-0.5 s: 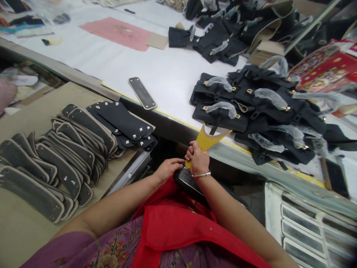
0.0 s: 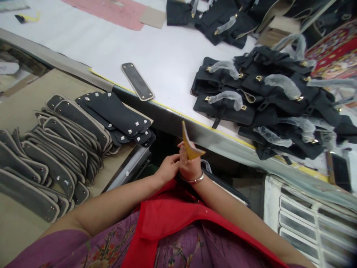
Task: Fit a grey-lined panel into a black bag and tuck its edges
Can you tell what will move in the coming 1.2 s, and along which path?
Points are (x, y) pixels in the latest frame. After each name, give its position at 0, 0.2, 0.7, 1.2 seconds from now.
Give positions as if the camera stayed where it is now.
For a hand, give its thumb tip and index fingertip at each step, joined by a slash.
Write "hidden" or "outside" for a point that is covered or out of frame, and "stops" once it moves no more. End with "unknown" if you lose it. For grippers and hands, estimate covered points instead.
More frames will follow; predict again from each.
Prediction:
yellow plastic scraper: (190, 144) (183, 145) (177, 107) (193, 110)
left hand: (183, 166)/(186, 166) (186, 165)/(189, 166) (166, 170)/(168, 164) (178, 168)/(177, 158)

